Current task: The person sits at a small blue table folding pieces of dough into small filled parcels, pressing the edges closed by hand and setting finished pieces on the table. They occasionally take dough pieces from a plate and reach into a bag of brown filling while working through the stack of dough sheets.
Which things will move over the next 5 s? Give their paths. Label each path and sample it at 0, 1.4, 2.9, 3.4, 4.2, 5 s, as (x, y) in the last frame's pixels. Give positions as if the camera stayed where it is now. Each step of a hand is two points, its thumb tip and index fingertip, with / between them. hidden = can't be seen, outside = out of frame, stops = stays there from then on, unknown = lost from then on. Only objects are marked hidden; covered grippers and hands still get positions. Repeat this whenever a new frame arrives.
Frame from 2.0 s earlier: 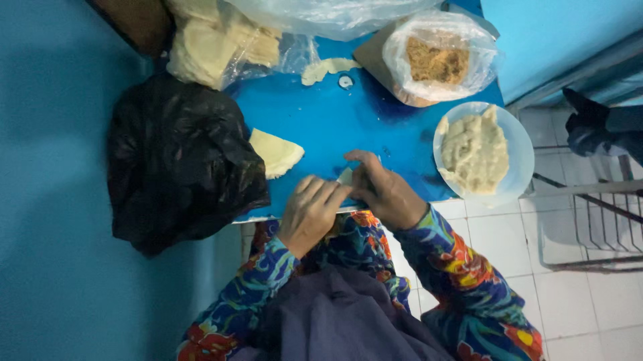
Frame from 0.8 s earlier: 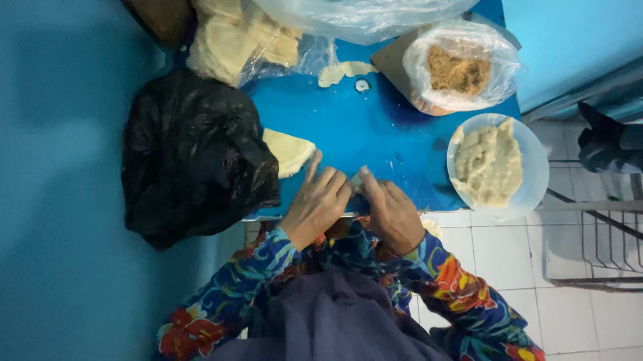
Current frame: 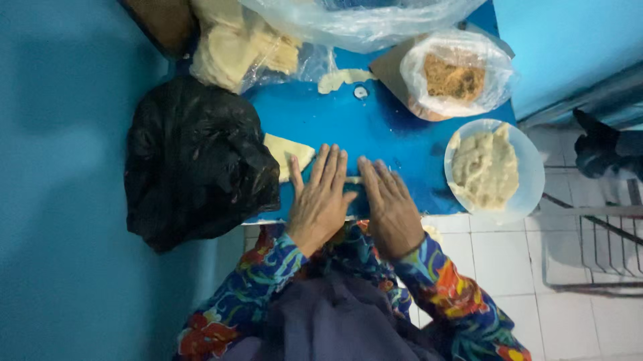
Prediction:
thin triangular dough wrapper: hidden hidden (301, 138) (370, 199) (362, 200) (355, 203)
left hand: (354, 191)/(343, 153) (392, 245)/(393, 225) (287, 180)/(277, 157) (356, 226)/(359, 203) (351, 222)/(347, 212) (351, 220)/(348, 215)
right hand: (365, 213)/(364, 160) (536, 90)/(489, 69) (318, 127)/(328, 102) (394, 204)/(390, 181) (465, 217)/(461, 190) (377, 207)/(351, 181)

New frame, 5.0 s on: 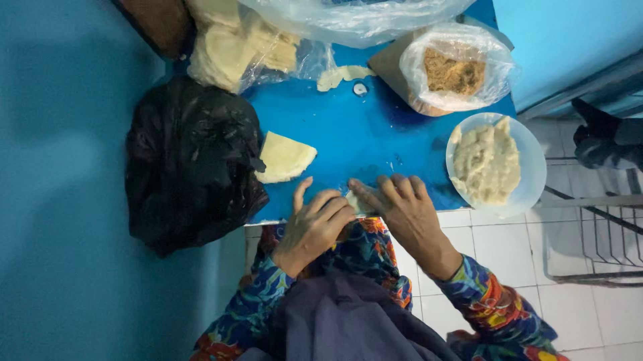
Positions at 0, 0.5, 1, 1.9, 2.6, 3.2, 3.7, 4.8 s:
left hand: (353, 218)/(350, 212) (354, 222)/(355, 213) (360, 210)/(356, 202) (348, 208)/(339, 207) (362, 220)/(362, 207) (349, 219)/(361, 205) (352, 207)/(358, 198) (347, 210)/(351, 201)
right hand: (379, 203)/(352, 178) (438, 134)/(432, 112) (453, 59)/(458, 49) (369, 213)/(360, 198) (388, 197)/(392, 180) (387, 199)/(388, 169) (371, 208)/(367, 178) (376, 205)/(366, 179)

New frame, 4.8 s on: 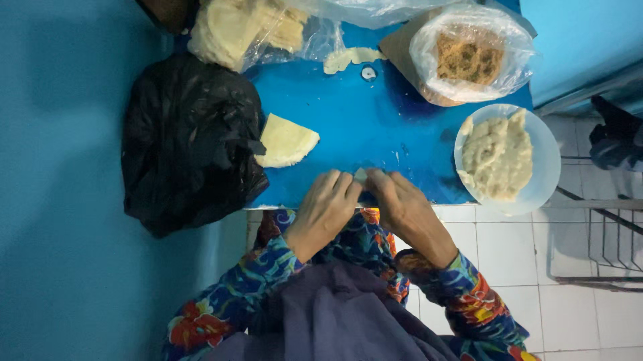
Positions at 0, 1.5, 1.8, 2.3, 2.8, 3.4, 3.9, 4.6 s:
plastic bag of brown filling: (468, 57) (468, 57) (468, 57) (457, 58) (432, 70) (432, 75) (429, 82) (434, 80)
left hand: (349, 199)/(353, 191) (352, 172)/(348, 153) (430, 126)/(420, 130) (426, 90)/(428, 92) (390, 106)/(387, 107) (400, 92)/(392, 99) (397, 92)/(400, 106) (285, 153)/(285, 150)
right hand: (378, 196)/(369, 169) (457, 111)/(490, 59) (577, 184)/(620, 161) (542, 189)/(576, 172) (541, 188)/(578, 172) (522, 142)/(601, 109) (473, 125)/(533, 83) (303, 142)/(298, 87)

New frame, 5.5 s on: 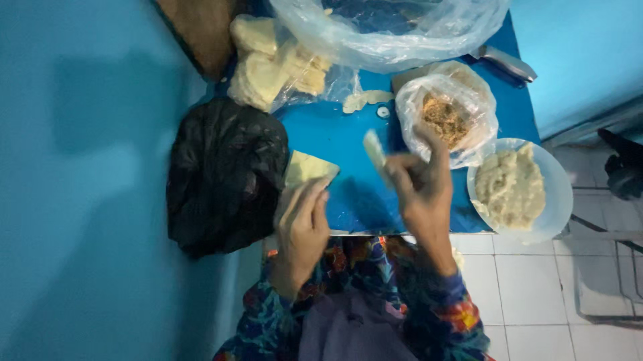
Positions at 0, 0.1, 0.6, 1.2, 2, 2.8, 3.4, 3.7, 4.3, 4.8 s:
thin triangular dough wrapper: (376, 152) (361, 183) (374, 217) (372, 212) (383, 216) (380, 214) (375, 207) (380, 213) (379, 207) (376, 205)
left hand: (325, 194)/(326, 180) (354, 199)/(354, 180) (366, 214)/(367, 201) (339, 205)/(336, 186) (360, 233)/(366, 231) (363, 218)/(355, 215) (361, 226)/(360, 219) (359, 225)/(361, 220) (365, 232)/(374, 220) (367, 231)/(373, 215)
right hand: (388, 171)/(409, 137) (376, 199)/(398, 163) (385, 221)/(398, 192) (396, 226)/(401, 196) (406, 222)/(376, 199) (436, 137)/(437, 114) (379, 232)/(371, 214) (408, 217)/(404, 202) (394, 229)/(392, 204) (388, 216)/(381, 191)

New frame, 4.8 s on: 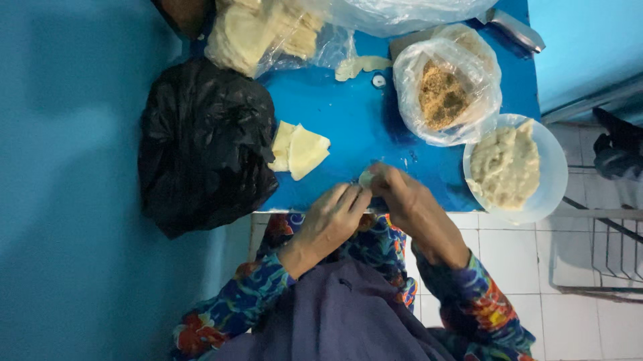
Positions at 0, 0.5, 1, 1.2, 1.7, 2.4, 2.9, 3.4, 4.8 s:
thin triangular dough wrapper: (367, 182) (368, 180) (370, 178) (369, 177) (368, 165) (375, 166) hidden hidden hidden
thin triangular dough wrapper: hidden hidden hidden hidden hidden hidden (316, 157) (368, 168) (384, 194)
left hand: (357, 208)/(364, 191) (363, 182)/(360, 180) (357, 184)/(361, 177) (358, 203)/(361, 190) (367, 175)/(357, 139) (307, 146)/(306, 141) (299, 146)/(303, 139) (354, 165)/(360, 175) (369, 219)/(367, 203)
right hand: (378, 193)/(373, 167) (375, 187)/(373, 156) (384, 185)/(384, 157) (386, 192)/(377, 169) (389, 185)/(382, 147) (384, 160)/(380, 122) (331, 146)/(330, 104) (387, 156)/(397, 117) (482, 210)/(477, 199)

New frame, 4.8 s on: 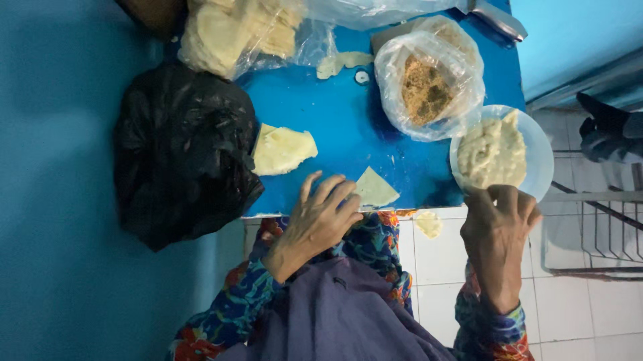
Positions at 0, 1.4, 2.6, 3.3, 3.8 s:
thin triangular dough wrapper: (374, 191) (372, 191) (370, 190) (368, 180) (367, 178)
left hand: (360, 217)/(358, 201) (351, 197)/(344, 189) (360, 201)/(351, 199) (358, 197)/(362, 192) (359, 193)/(364, 181)
right hand: (472, 202)/(467, 191) (412, 86)/(417, 59) (391, 192)/(396, 171) (375, 191)/(369, 166) (378, 192)/(375, 163)

